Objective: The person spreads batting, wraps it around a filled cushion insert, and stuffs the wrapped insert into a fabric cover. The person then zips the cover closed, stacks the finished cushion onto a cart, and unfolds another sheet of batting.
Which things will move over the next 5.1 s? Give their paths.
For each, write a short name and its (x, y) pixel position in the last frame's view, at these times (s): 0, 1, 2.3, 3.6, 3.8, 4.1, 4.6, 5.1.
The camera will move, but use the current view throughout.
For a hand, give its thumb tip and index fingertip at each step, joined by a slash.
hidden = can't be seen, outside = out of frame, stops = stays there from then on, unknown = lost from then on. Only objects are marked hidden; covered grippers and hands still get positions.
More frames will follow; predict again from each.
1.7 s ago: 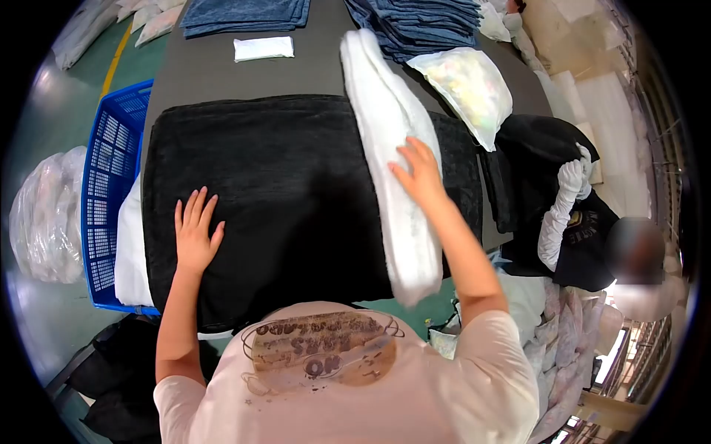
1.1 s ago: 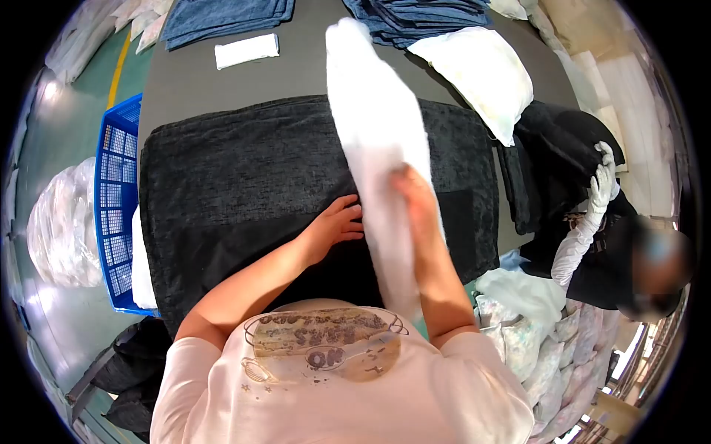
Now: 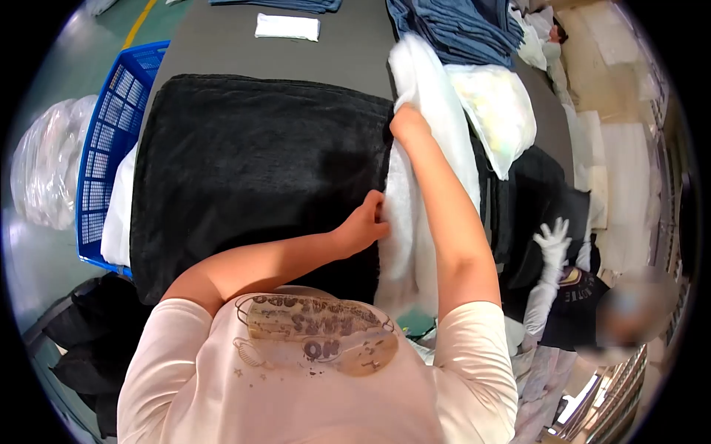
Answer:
white batting sheet: (428, 178) (269, 188) (165, 201) (291, 177) (333, 183) (366, 189) (352, 167) (360, 152)
left hand: (391, 224)/(388, 207) (163, 219)/(172, 210) (140, 212)/(128, 198) (211, 242)/(207, 211) (213, 244)/(212, 214) (214, 249)/(211, 217) (213, 235)/(211, 205) (250, 85)/(238, 75)
right hand: (385, 114)/(400, 110) (267, 37)/(265, 36) (160, 119)/(147, 123) (397, 218)/(388, 212) (458, 209)/(449, 197) (525, 247)/(526, 243) (473, 157)/(479, 150) (499, 129)/(501, 129)

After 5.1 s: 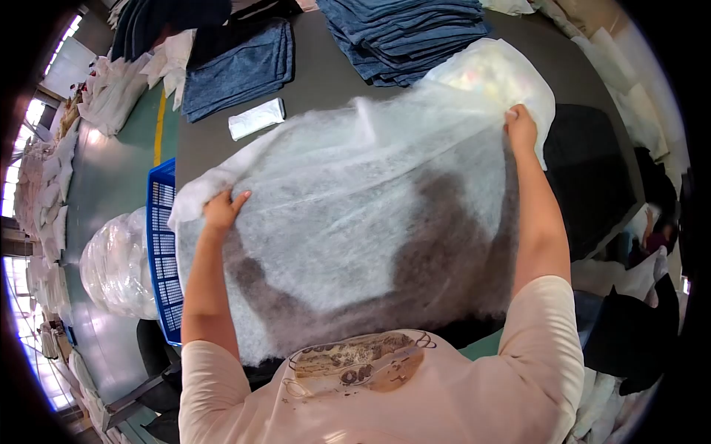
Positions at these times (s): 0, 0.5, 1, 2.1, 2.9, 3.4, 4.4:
white batting sheet: (361, 216) (337, 213) (333, 209) (323, 218) (379, 251) (400, 347) (409, 421)
left hand: (244, 192)/(235, 184) (220, 192)/(213, 180) (244, 197)/(236, 180) (226, 188)/(215, 200) (298, 335)/(288, 311) (328, 359)/(330, 343) (390, 370)/(395, 366)
right hand: (506, 115)/(510, 113) (420, 164)/(418, 138) (400, 128)/(406, 127) (454, 178)/(450, 158) (496, 276)/(510, 254) (528, 273)/(534, 257) (449, 438)/(447, 438)

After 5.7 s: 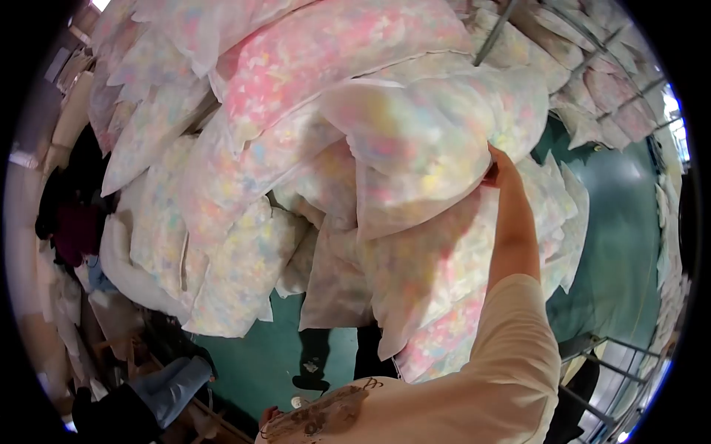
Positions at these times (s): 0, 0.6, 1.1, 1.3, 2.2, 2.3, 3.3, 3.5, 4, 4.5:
cushion insert with multicolored foam filling: (433, 139) (351, 247) outside outside hidden hidden hidden outside outside hidden
left hand: (282, 404)/(279, 401) (275, 398)/(267, 389) outside outside outside outside outside outside outside outside
right hand: (486, 140)/(477, 158) (409, 258)/(425, 250) outside outside unknown

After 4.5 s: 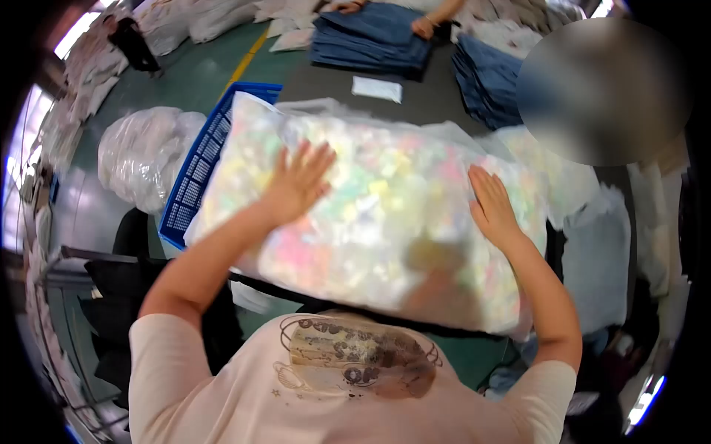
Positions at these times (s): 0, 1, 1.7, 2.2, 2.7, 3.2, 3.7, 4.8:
white batting sheet: (317, 107) (317, 107) (317, 107) (317, 107) (317, 107) (301, 112) (289, 117) (280, 114)
cushion insert with multicolored foam filling: (367, 216) (317, 203) (364, 218) (329, 207) (279, 206) (256, 189) (283, 186) (289, 188)
left hand: (325, 187)/(329, 154) (254, 153)/(260, 132) (333, 156)/(332, 132) (290, 166)/(292, 142) (237, 176)/(239, 149) (209, 213)/(211, 213) (215, 209)/(225, 211) (236, 191)/(251, 198)
right hand: (475, 203)/(472, 174) (321, 176)/(335, 149) (438, 145)/(458, 121) (412, 157)/(425, 126) (317, 153)/(322, 130) (240, 115)/(245, 99) (265, 133)/(272, 125) (260, 105)/(259, 106)

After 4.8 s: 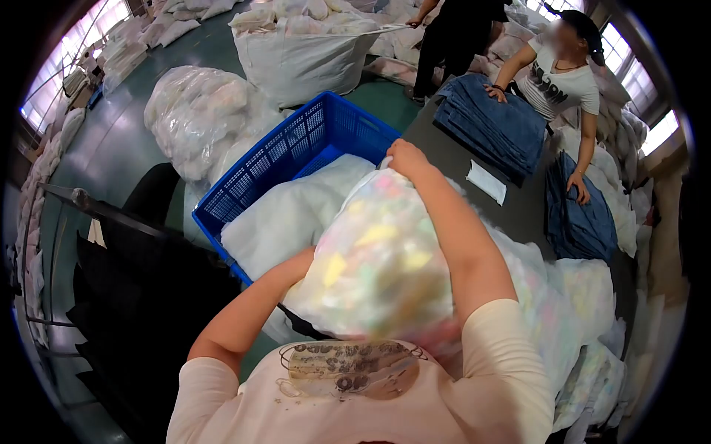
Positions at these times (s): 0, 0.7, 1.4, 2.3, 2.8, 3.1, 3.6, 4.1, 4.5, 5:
white batting sheet: (389, 164) (385, 151) (419, 156) (467, 208) (504, 237) (475, 216) (462, 209) (490, 227) (483, 221) (471, 237)
cushion insert with multicolored foam filling: (394, 266) (397, 269) (398, 273) (440, 302) (465, 322) (444, 302) (449, 307) (464, 311) (453, 305) (453, 305)
left hand: (338, 247)/(346, 256) (323, 261)/(317, 247) (278, 274)/(281, 272) (343, 216)/(353, 199) (432, 236)/(446, 208) (416, 222)/(422, 199) (414, 224)/(423, 203) (375, 209)/(385, 189) (335, 119)/(340, 115) (343, 223)/(349, 209)
right hand: (391, 159)/(387, 156) (400, 157)/(403, 154) (457, 167)/(455, 160) (543, 316)/(551, 295) (573, 323)/(569, 332) (554, 294)/(563, 287) (561, 305)/(562, 305) (601, 347)/(600, 344) (589, 343)/(596, 330) (571, 389)/(572, 382)

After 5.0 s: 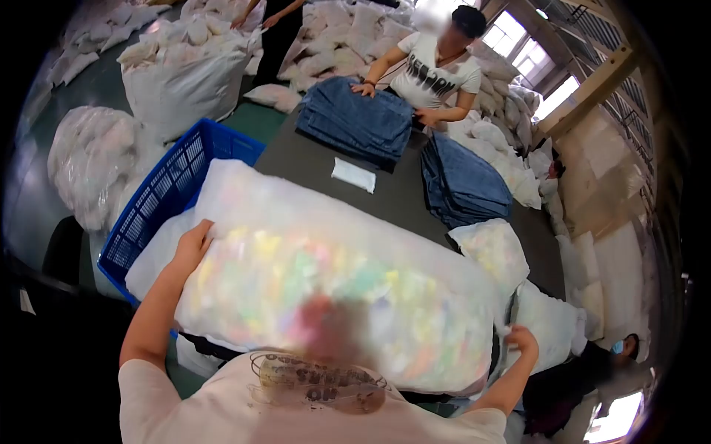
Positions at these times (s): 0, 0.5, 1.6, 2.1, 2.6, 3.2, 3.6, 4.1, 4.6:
white batting sheet: (344, 228) (311, 224) (282, 233) (302, 241) (362, 264) (485, 310) (459, 316) (472, 308) (442, 295)
cushion insert with multicolored foam filling: (339, 294) (321, 285) (303, 294) (316, 300) (336, 309) (471, 310) (450, 319) (469, 312) (438, 297)
left hand: (212, 240)/(214, 226) (208, 238)/(214, 236) (203, 257)/(208, 251) (222, 267)/(222, 264) (372, 265)/(364, 274) (498, 366)/(493, 360) (484, 415)/(481, 407) (513, 363)/(517, 342) (505, 338)/(500, 323)
right hand: (507, 340)/(506, 333) (390, 247)/(390, 231) (385, 302)/(389, 279) (329, 330)/(361, 290) (407, 307)/(376, 301) (574, 312)/(564, 299) (518, 284)/(525, 281) (543, 309)/(534, 308) (484, 283)/(487, 283)

